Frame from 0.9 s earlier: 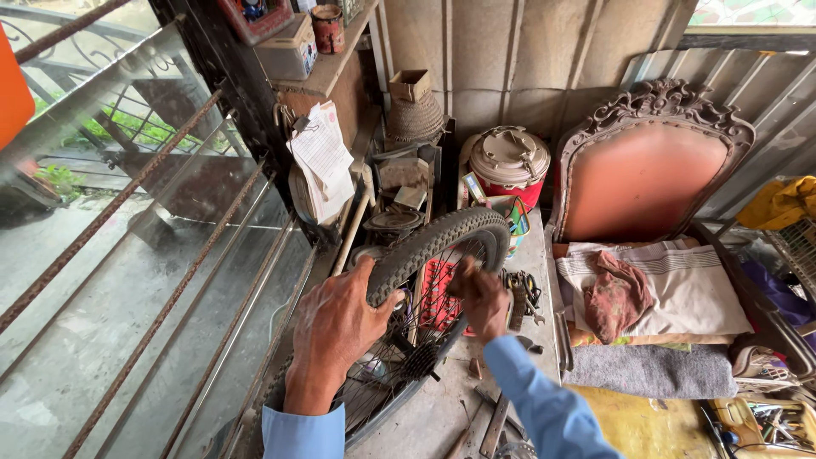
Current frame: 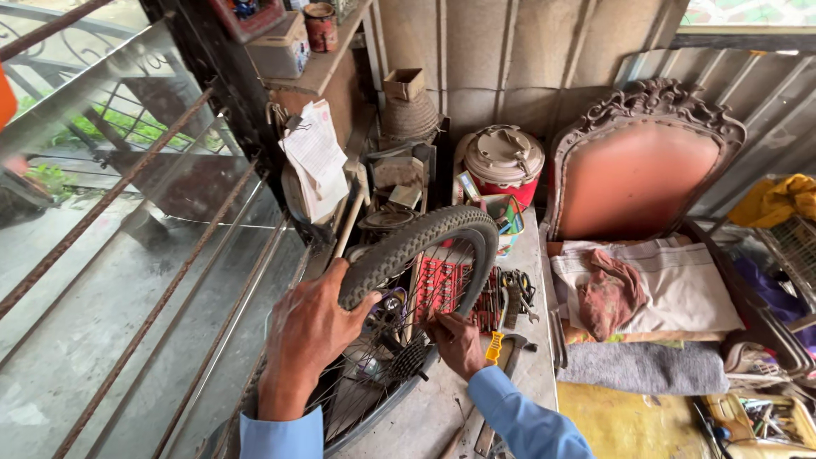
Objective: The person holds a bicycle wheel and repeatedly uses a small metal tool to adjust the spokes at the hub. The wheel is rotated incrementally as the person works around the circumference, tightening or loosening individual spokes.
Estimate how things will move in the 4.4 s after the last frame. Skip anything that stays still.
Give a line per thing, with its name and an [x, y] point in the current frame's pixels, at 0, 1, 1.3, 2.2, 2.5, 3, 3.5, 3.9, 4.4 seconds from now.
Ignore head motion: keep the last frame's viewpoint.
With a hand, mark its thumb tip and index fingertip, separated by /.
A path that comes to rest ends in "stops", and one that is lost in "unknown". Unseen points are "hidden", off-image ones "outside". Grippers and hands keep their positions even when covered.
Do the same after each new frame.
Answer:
bicycle wheel with knobby black tire: [376, 334] [371, 348] [366, 362] [383, 369] [381, 364] [384, 362] [371, 362] [363, 354] [360, 360]
small brown rag: [437, 326] [455, 313] [457, 300] [433, 309] [430, 316] [430, 283] [455, 271] [426, 331] [407, 330]
left hand: [376, 297]/[344, 265] [365, 317]/[334, 295] [363, 354]/[333, 342] [347, 446]/[298, 402] [344, 421]/[269, 358] [356, 341]/[327, 297] [346, 334]/[317, 292] [336, 320]/[306, 280] [340, 331]/[311, 291]
right hand: [433, 318]/[430, 307] [458, 293]/[449, 296] [460, 287]/[451, 283] [438, 297]/[432, 301] [433, 310]/[426, 308] [441, 289]/[440, 275] [461, 277]/[461, 276] [432, 322]/[429, 320] [422, 327]/[409, 321]

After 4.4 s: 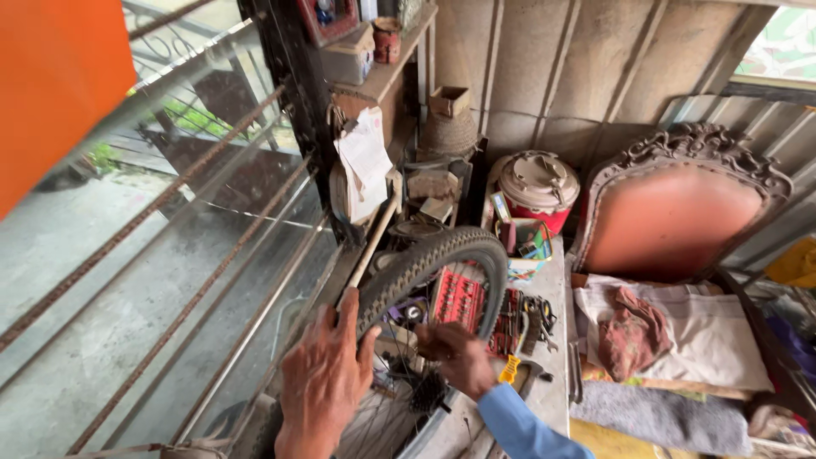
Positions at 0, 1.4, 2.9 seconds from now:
bicycle wheel with knobby black tire: [389, 361] [387, 357] [428, 375]
small brown rag: [430, 340] [460, 359] [513, 455]
left hand: [373, 330]/[350, 287] [357, 329]/[331, 292] [403, 424]/[387, 352]
right hand: [444, 339]/[432, 332] [458, 352]/[451, 342] [516, 442]/[518, 426]

